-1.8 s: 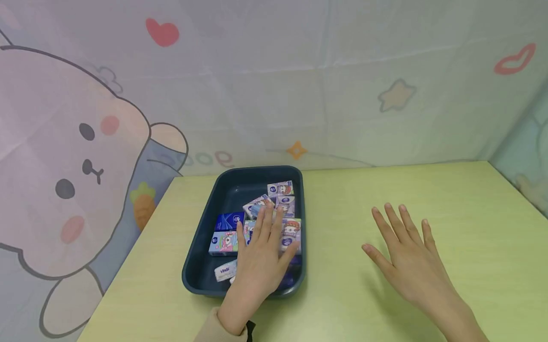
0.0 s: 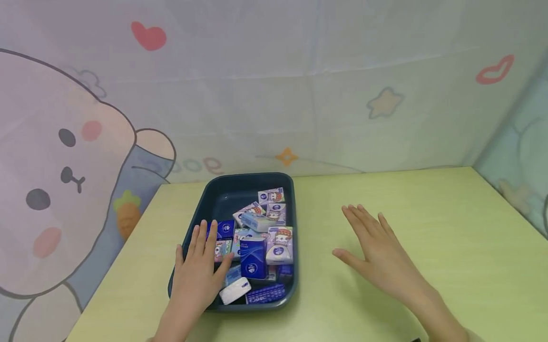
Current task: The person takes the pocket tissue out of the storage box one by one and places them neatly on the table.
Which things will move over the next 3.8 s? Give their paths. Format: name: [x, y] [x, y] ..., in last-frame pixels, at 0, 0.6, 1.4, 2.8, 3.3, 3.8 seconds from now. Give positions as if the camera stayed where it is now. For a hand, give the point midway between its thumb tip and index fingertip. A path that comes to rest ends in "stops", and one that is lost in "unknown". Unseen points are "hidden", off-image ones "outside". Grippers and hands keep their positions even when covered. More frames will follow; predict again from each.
lilac cartoon tissue pack: [280, 245] [280, 245] [280, 245] [283, 238] [296, 229] [309, 218]

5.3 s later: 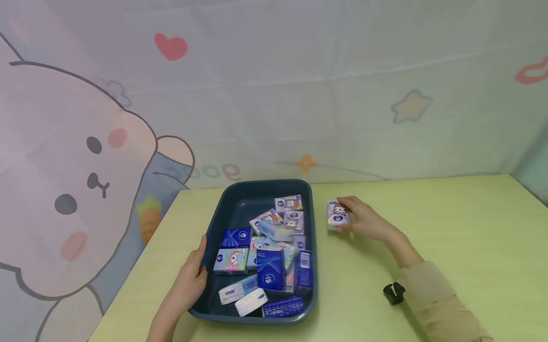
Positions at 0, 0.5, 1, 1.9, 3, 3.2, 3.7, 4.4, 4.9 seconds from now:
right hand: [332, 210] [329, 210] [330, 211] [328, 207] [293, 219] [289, 226] [277, 248] [269, 261] [270, 262]

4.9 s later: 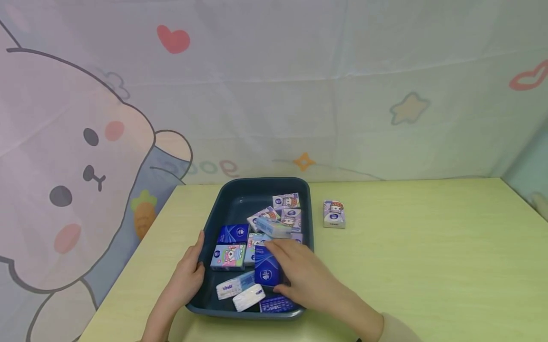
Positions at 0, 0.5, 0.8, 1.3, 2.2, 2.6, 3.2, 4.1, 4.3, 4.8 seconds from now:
dark blue tissue pack: [267, 265] [268, 265] [268, 265] [267, 264] [270, 262] [272, 258] [279, 250] [303, 227] [312, 221] [329, 212]
right hand: [267, 260] [268, 259] [268, 259] [268, 258] [269, 256] [273, 253] [281, 244] [305, 223] [314, 218] [330, 210]

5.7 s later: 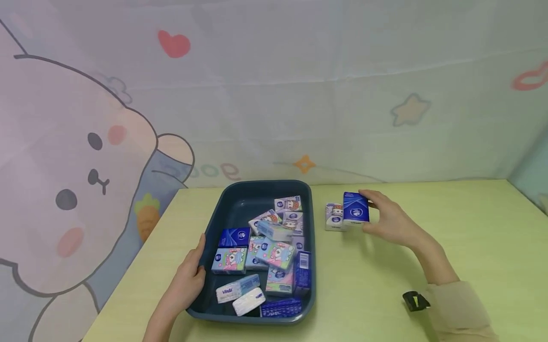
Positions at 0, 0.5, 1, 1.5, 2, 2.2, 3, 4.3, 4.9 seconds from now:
right hand: [355, 205] [357, 206] [356, 208] [356, 210] [354, 212] [354, 212] [355, 212] [344, 203] [322, 218]

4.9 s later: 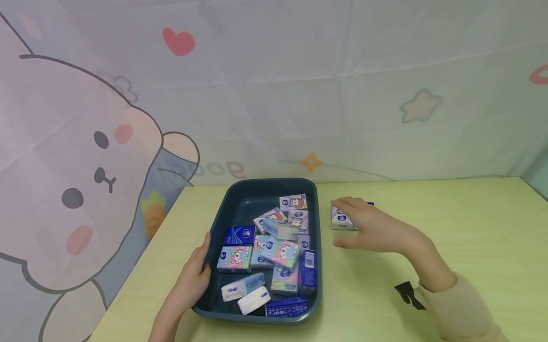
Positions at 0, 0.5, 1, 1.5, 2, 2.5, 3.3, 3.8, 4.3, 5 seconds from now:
dark blue tissue pack: [307, 270] [307, 270] [307, 270] [307, 270] [306, 272] [307, 269] [313, 252] [328, 238] [351, 217] [375, 206]
right hand: [328, 218] [306, 240] [293, 255] [295, 259] [297, 263] [296, 260] [314, 246] [328, 231] [348, 214] [370, 203]

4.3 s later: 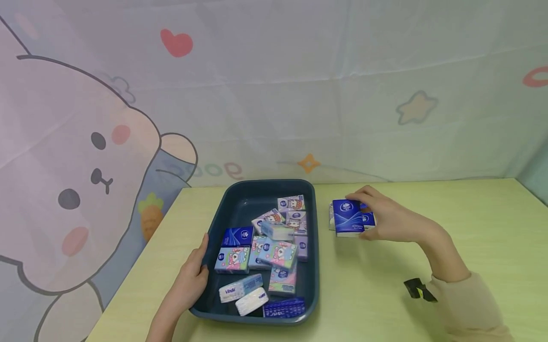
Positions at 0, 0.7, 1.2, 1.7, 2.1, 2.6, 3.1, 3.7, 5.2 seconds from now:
dark blue tissue pack: [348, 218] [372, 207] [380, 208] [386, 210] [387, 212] [387, 215] stops
right hand: [346, 214] [368, 204] [375, 205] [380, 206] [380, 208] [380, 210] [380, 213] [381, 213] [373, 205]

